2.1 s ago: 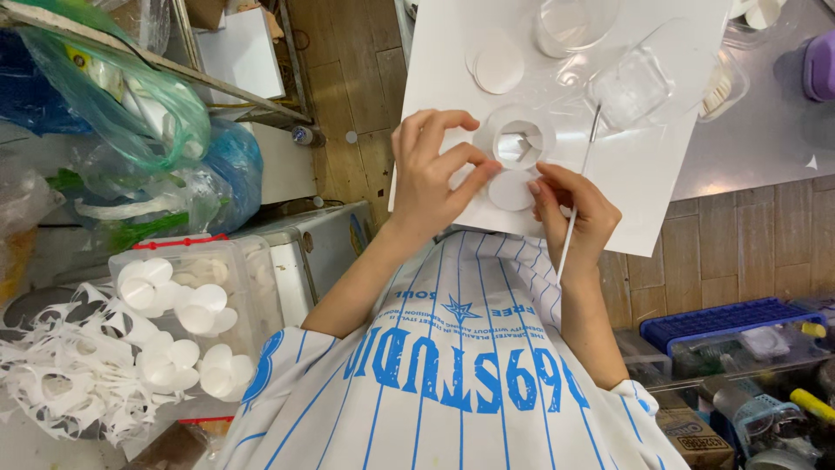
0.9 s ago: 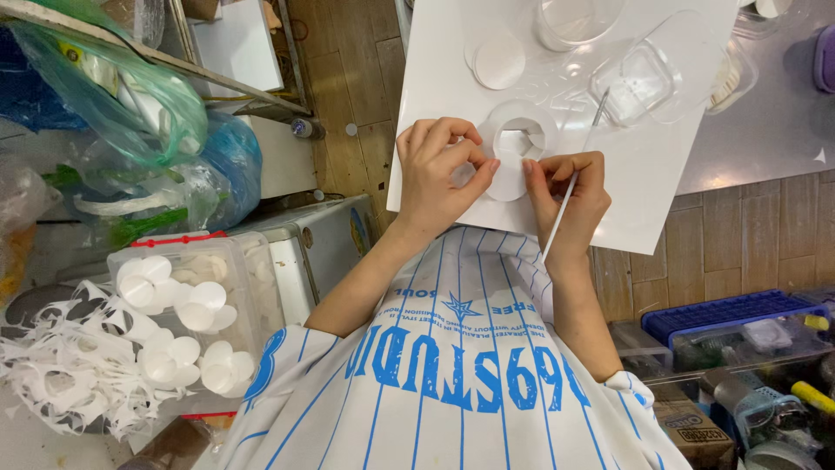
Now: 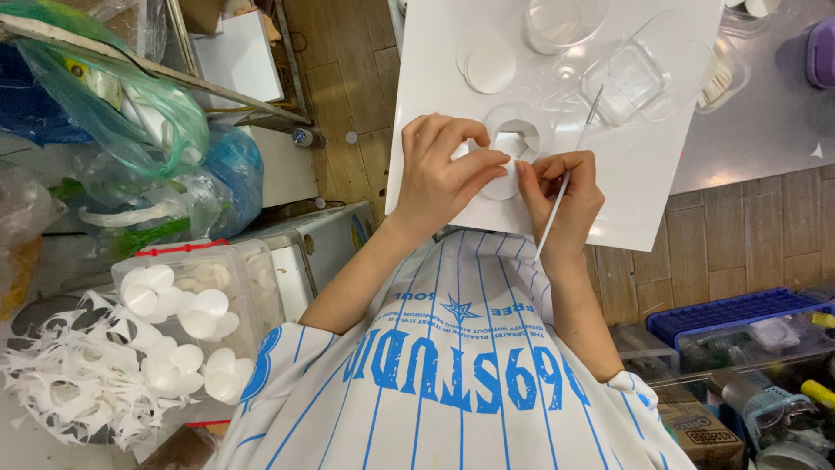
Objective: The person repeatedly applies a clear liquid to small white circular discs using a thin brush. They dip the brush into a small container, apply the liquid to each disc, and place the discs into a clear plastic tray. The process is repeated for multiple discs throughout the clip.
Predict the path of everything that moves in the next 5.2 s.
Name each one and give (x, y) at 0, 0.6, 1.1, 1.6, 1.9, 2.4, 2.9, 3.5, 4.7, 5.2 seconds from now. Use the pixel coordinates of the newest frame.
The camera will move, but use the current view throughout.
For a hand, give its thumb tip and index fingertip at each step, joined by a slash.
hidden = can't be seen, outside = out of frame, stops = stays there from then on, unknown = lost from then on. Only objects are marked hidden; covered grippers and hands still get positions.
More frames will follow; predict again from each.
thin white brush: (568, 175) (555, 168) (757, 92) (591, 220) (569, 229) (600, 231) (585, 228) (583, 219) (642, 208) (573, 190)
white paper flower: (515, 137) (523, 140) (511, 146) (506, 144) (504, 141) (502, 141) (501, 140) (497, 139) (493, 132) (493, 132)
white paper disc: (501, 179) (518, 170) (509, 167) (504, 167) (501, 165) (498, 165) hidden hidden hidden hidden
white paper disc: (491, 65) (491, 65) (491, 65) (491, 65) (491, 65) (491, 65) (491, 65) (491, 65) (491, 65) (496, 188)
left hand: (504, 170)/(497, 161) (512, 175)/(504, 163) (506, 175)/(498, 168) (502, 171)/(496, 159) (500, 172)/(495, 159) (488, 161)/(493, 151) (516, 160)/(506, 163) (509, 163)/(500, 162) (504, 92)/(492, 24) (499, 201)/(489, 164)
right hand: (521, 160)/(549, 173) (527, 172)/(537, 185) (720, 70)/(724, 83) (579, 210)/(578, 198) (558, 216)/(558, 207) (593, 212)/(598, 204) (576, 215)/(580, 203) (564, 206)/(561, 194) (655, 218)/(640, 189) (519, 189)/(551, 200)

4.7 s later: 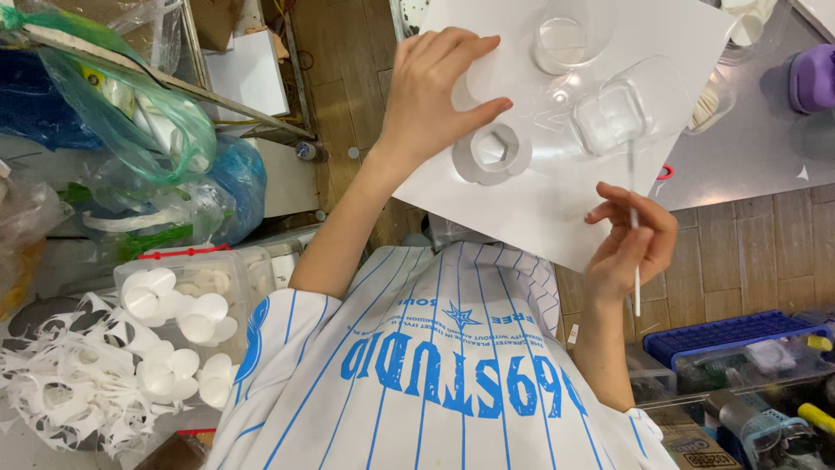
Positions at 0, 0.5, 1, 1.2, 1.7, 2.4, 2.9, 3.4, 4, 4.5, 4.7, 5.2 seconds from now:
thin white brush: (634, 219) (568, 201) (555, 162) (553, 163) (551, 160) (553, 143) (707, 124) (575, 241) (582, 230) (590, 225) stops
white paper disc: (488, 76) (495, 196) (489, 177) (489, 179) (488, 180) (501, 171) (496, 169) (496, 173) hidden hidden hidden hidden
left hand: (503, 106)/(493, 41) (496, 209)/(488, 173) (474, 170)/(462, 158) (472, 172)/(462, 162) (493, 171)/(488, 163) (508, 176)/(491, 176) (498, 174)/(483, 167) (494, 179)/(479, 164) (490, 174)/(484, 163) (500, 103)/(484, 43) (500, 102)/(483, 52) (496, 88)/(481, 63)
right hand: (646, 229)/(632, 201) (516, 199)/(547, 210) (513, 163)/(542, 172) (512, 161)/(541, 173) (507, 161)/(536, 172) (523, 172)/(529, 171) (707, 97)/(689, 123) (556, 225)/(551, 207) (570, 212)/(565, 196) (581, 215)/(585, 198) stops

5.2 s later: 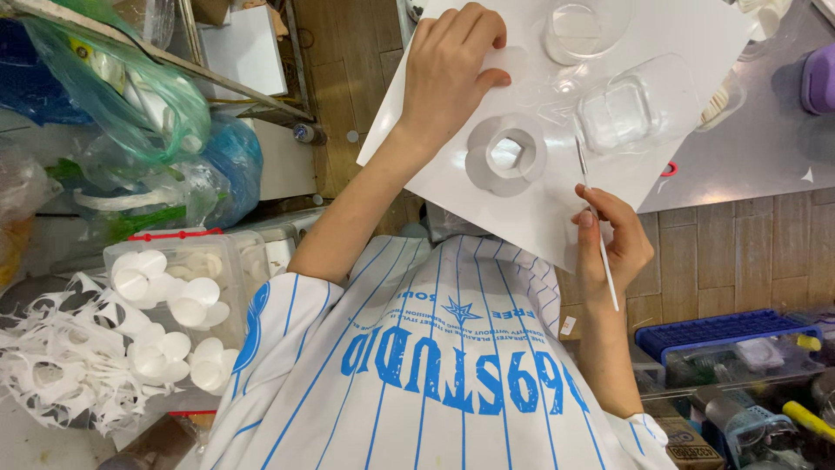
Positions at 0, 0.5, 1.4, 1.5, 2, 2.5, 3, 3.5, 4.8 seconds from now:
thin white brush: (595, 222) (610, 176) (568, 174) (567, 169) (567, 167) (567, 165) (556, 165) (584, 168) (592, 175)
white paper disc: (501, 63) (527, 152) (483, 175) (484, 170) (482, 168) (483, 165) (496, 166) (506, 172) (531, 180)
left hand: (508, 77)/(494, 50) (509, 154)/(504, 152) (470, 167)/(457, 169) (474, 167)/(458, 168) (476, 158)/(461, 162) (490, 167)/(481, 159) (501, 176)/(487, 163) (502, 176)/(497, 158) (516, 189)/(510, 183)
right hand: (586, 210)/(590, 194) (559, 184)/(572, 160) (510, 172)/(538, 184) (511, 167)/(539, 179) (509, 163)/(538, 176) (505, 164)/(536, 177) (514, 177)/(527, 190) (531, 172)/(544, 180) (539, 185)/(552, 184)

